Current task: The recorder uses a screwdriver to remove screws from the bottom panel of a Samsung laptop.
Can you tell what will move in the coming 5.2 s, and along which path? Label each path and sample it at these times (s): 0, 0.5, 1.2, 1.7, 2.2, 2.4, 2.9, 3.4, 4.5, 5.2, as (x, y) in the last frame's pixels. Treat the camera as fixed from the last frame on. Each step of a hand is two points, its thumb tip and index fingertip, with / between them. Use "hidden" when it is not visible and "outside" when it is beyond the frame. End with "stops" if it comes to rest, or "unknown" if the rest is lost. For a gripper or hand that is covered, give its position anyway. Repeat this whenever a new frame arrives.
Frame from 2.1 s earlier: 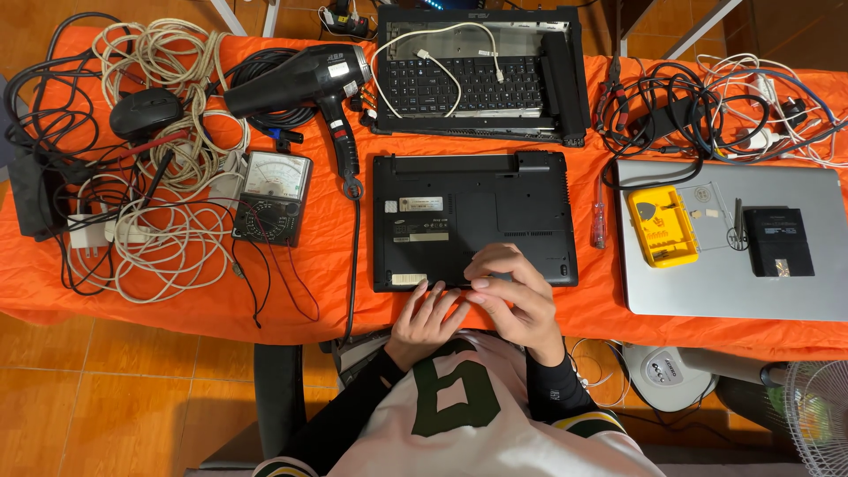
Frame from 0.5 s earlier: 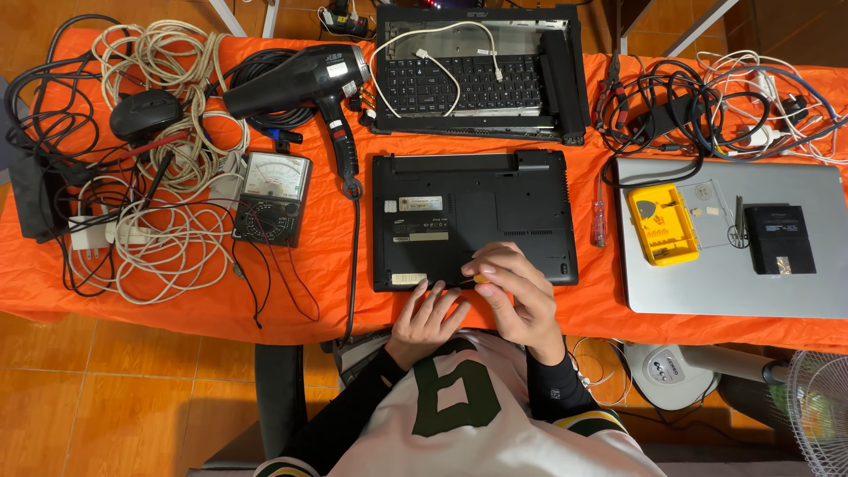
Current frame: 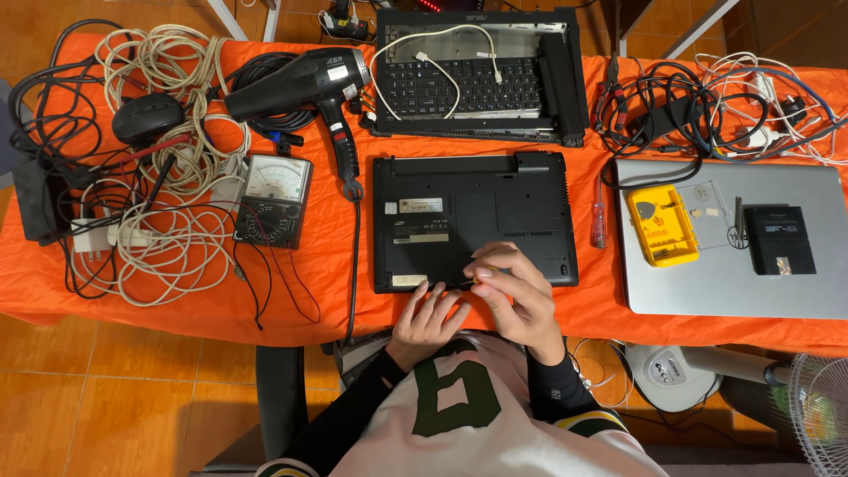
left hand: (463, 308)/(461, 294) (462, 308)/(464, 293) (463, 308)/(463, 294) (464, 309)/(464, 295) (464, 310)/(466, 293) (464, 310)/(464, 295) (464, 310)/(464, 296) (464, 319)/(464, 306) (461, 317)/(459, 312) (461, 322)/(458, 317)
right hand: (473, 289)/(475, 271) (468, 291)/(473, 277) (476, 289)/(480, 269) (476, 292)/(481, 277) (469, 295)/(478, 281) (476, 290)/(481, 274) (475, 288)/(481, 271) (480, 286)/(485, 261) (488, 273)/(502, 247) (484, 279)/(497, 255)

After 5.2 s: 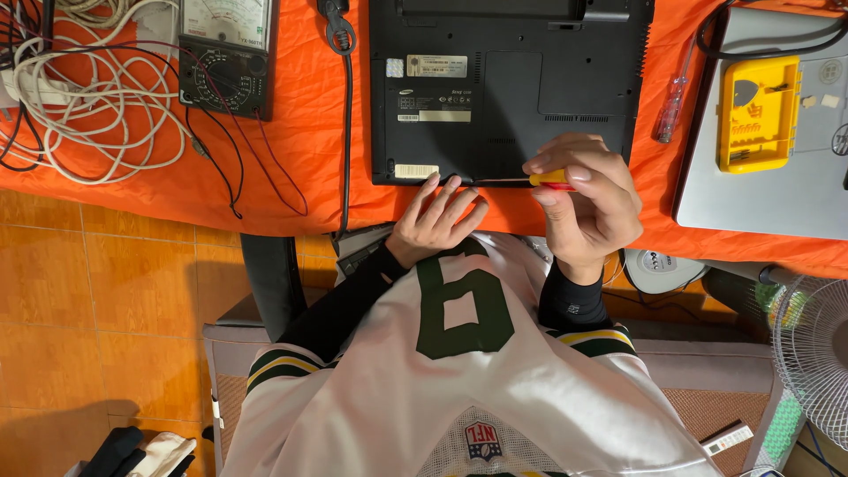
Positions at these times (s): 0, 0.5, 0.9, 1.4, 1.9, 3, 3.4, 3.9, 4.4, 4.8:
yellow and red screwdriver: (538, 178) (536, 183) (532, 182) (527, 178) (515, 171) (528, 195) (524, 190) (524, 185) (529, 189) (524, 179)
left hand: (479, 202)/(476, 196) (479, 203)/(476, 198) (479, 201)/(476, 197) (479, 204)/(477, 196) (486, 224)/(488, 204) (469, 181)/(473, 113) (467, 177)/(471, 109) (471, 178)/(470, 109) stops
right hand: (537, 191)/(569, 164) (538, 198)/(563, 171) (524, 195)/(556, 174) (524, 197)/(542, 165) (504, 180)/(524, 154) (515, 204)/(527, 182) (524, 194)/(529, 173) (513, 191)/(522, 162) (522, 195)/(529, 172) (525, 184)/(537, 157)

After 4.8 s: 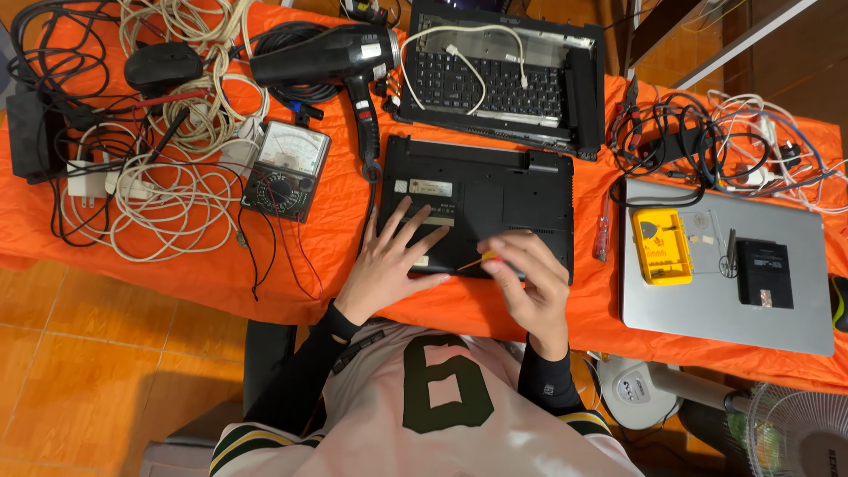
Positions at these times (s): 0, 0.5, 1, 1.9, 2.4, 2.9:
yellow and red screwdriver: (485, 257) (493, 253) (494, 243) (506, 243) (593, 210) (754, 215)
right hand: (486, 263)/(491, 241) (491, 255)/(502, 233) (493, 246)/(507, 223) (509, 246)/(527, 225) (594, 212)/(624, 197) (773, 218)/(831, 212)

